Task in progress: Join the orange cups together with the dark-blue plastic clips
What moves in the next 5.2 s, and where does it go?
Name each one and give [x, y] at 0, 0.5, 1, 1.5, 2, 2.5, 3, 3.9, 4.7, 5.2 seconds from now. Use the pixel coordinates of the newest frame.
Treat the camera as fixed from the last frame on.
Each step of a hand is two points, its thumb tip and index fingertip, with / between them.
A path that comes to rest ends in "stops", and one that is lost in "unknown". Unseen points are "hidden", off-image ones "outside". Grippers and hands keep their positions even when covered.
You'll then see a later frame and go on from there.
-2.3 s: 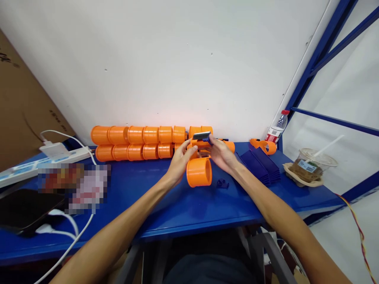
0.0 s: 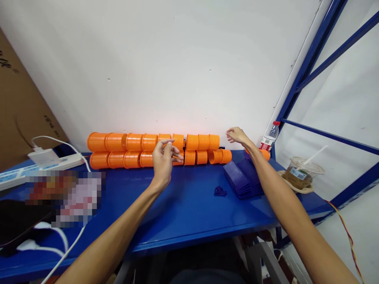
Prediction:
orange cup-shaped tape dispenser: [264, 155] [264, 155] [264, 155] [260, 154] [252, 143] hidden [176, 162] [215, 177] [193, 183] [195, 184]
small dark-blue clip: [220, 192] [220, 192] [220, 192] [220, 192] [220, 192] [220, 192] [220, 192] [212, 158] [206, 157] [205, 158]
left hand: [174, 142]/[173, 142] [175, 144]/[174, 143] [175, 144]/[174, 143] [176, 146]/[176, 144] [178, 145]/[177, 144] [181, 143]/[187, 147] [169, 142]/[181, 146] [196, 153]/[195, 155] [199, 158]/[199, 164] [202, 160]/[201, 165]

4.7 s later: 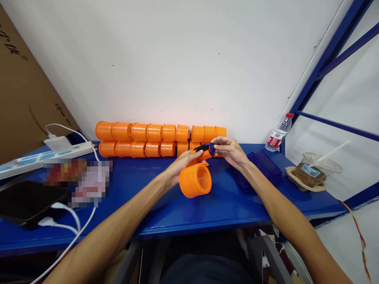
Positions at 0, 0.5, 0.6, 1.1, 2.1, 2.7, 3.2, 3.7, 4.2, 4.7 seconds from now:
orange cup-shaped tape dispenser: [195, 174] [197, 176] [196, 177] [200, 181] [205, 173] [198, 170] [194, 168] [197, 167] [200, 169] [201, 170]
small dark-blue clip: [212, 149] [211, 150] [211, 149] [213, 154] [211, 146] [195, 143] [191, 141] [190, 142] [194, 144] [193, 145]
flat dark-blue plastic plate: hidden hidden hidden hidden hidden hidden [240, 163] [217, 155] [209, 155] [208, 155]
left hand: [204, 150]/[204, 156] [207, 152]/[206, 157] [208, 152]/[207, 157] [211, 156]/[211, 142] [214, 156]/[212, 147] [200, 143]/[204, 153] [193, 138]/[199, 150] [196, 139]/[198, 146] [200, 143]/[201, 148] [198, 144]/[200, 147]
right hand: [212, 147]/[212, 143] [212, 149]/[211, 145] [211, 150]/[210, 145] [211, 158]/[204, 156] unknown

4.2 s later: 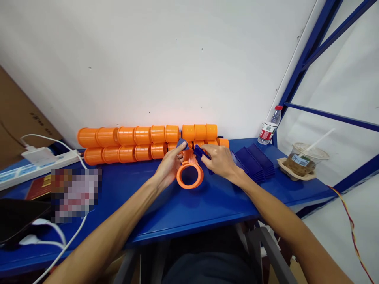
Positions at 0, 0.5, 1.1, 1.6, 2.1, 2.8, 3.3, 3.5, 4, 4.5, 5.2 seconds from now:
orange cup-shaped tape dispenser: [189, 169] [193, 169] [199, 171] [194, 171] [172, 164] [178, 144] [261, 108] [261, 131] [260, 140] stops
small dark-blue clip: [182, 144] [182, 145] [185, 145] [183, 145] [167, 141] [169, 131] [259, 90] [256, 121] hidden hidden hidden
flat dark-blue plastic plate: [200, 153] [200, 154] [197, 155] [194, 155] [183, 148] [183, 136] [257, 105] hidden hidden hidden hidden
left hand: [189, 143]/[191, 147] [187, 143]/[190, 146] [192, 144]/[189, 148] [190, 144]/[186, 148] [174, 136]/[171, 142] [164, 129]/[171, 132] [174, 134]/[180, 135] [176, 136]/[183, 137] [180, 138]/[186, 141] stops
right hand: [201, 153]/[199, 152] [201, 154]/[199, 153] [199, 158]/[195, 154] [197, 159]/[195, 158] [185, 167]/[186, 158] [194, 160]/[189, 145] [261, 115]/[267, 106] [262, 130]/[265, 127] [258, 138]/[263, 138] [262, 139]/[265, 137] [232, 135]/[233, 138]

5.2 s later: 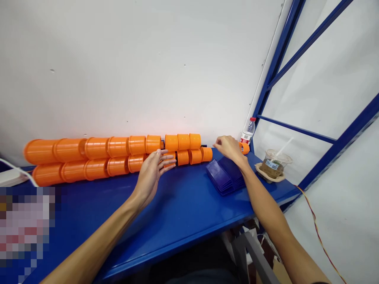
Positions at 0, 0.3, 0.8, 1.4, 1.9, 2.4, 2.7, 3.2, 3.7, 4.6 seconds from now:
orange cup-shaped tape dispenser: [207, 154] [206, 155] [211, 150] [171, 153] [167, 172] [168, 175] [170, 176] [168, 184] [166, 186] [173, 184]
flat dark-blue plastic plate: hidden hidden hidden hidden [218, 173] [217, 172] [217, 159] [184, 165] stops
left hand: [160, 148]/[168, 151] [163, 149]/[169, 152] [163, 148]/[169, 152] [154, 145]/[167, 147] [154, 149]/[165, 151] [157, 152]/[168, 155] [154, 149]/[172, 158] [173, 155]/[174, 160] [175, 156]/[177, 160] [178, 157]/[175, 161]
right hand: [214, 144]/[216, 146] [204, 148]/[208, 147] [211, 144]/[215, 144] [180, 167]/[182, 163] [212, 148]/[217, 152] [219, 166]/[222, 169] [217, 151]/[217, 154] [187, 164]/[183, 159] [186, 166]/[183, 163] [185, 167]/[183, 165]

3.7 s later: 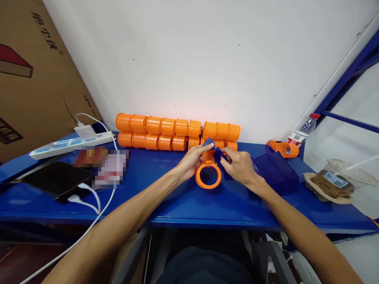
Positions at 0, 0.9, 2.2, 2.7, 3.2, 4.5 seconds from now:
orange cup-shaped tape dispenser: [208, 170] [214, 170] [205, 153] [249, 107] [278, 134] [273, 145]
flat dark-blue plastic plate: [220, 155] [219, 154] [202, 138] [244, 102] hidden hidden
left hand: [215, 145]/[215, 148] [219, 146]/[214, 149] [190, 128]/[194, 134] [188, 124]/[194, 130] [196, 128]/[199, 134] [201, 130]/[202, 136]
right hand: [222, 156]/[219, 153] [221, 157]/[219, 154] [207, 170]/[199, 160] [247, 134]/[255, 122] [280, 132]/[288, 140] [275, 145]/[284, 146]

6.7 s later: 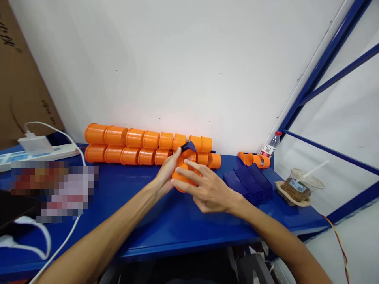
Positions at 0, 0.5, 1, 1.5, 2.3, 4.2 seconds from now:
orange cup-shaped tape dispenser: [185, 169] [192, 172] [192, 179] [193, 184] [196, 185] [191, 174]
small dark-blue clip: [189, 146] [189, 147] [186, 152] [191, 157] [193, 157] [179, 148]
flat dark-blue plastic plate: hidden [245, 177] [236, 176] [210, 175] [205, 168] [196, 162]
left hand: [183, 146]/[193, 153] [185, 153]/[194, 155] [192, 151]/[194, 158] [199, 158]/[197, 162] [201, 158]/[197, 161] [191, 149]/[183, 152]
right hand: [194, 187]/[175, 179] [238, 162]/[242, 166] [240, 168]/[237, 171] [210, 168]/[208, 168] [207, 167]/[205, 167] [187, 183]/[188, 165]

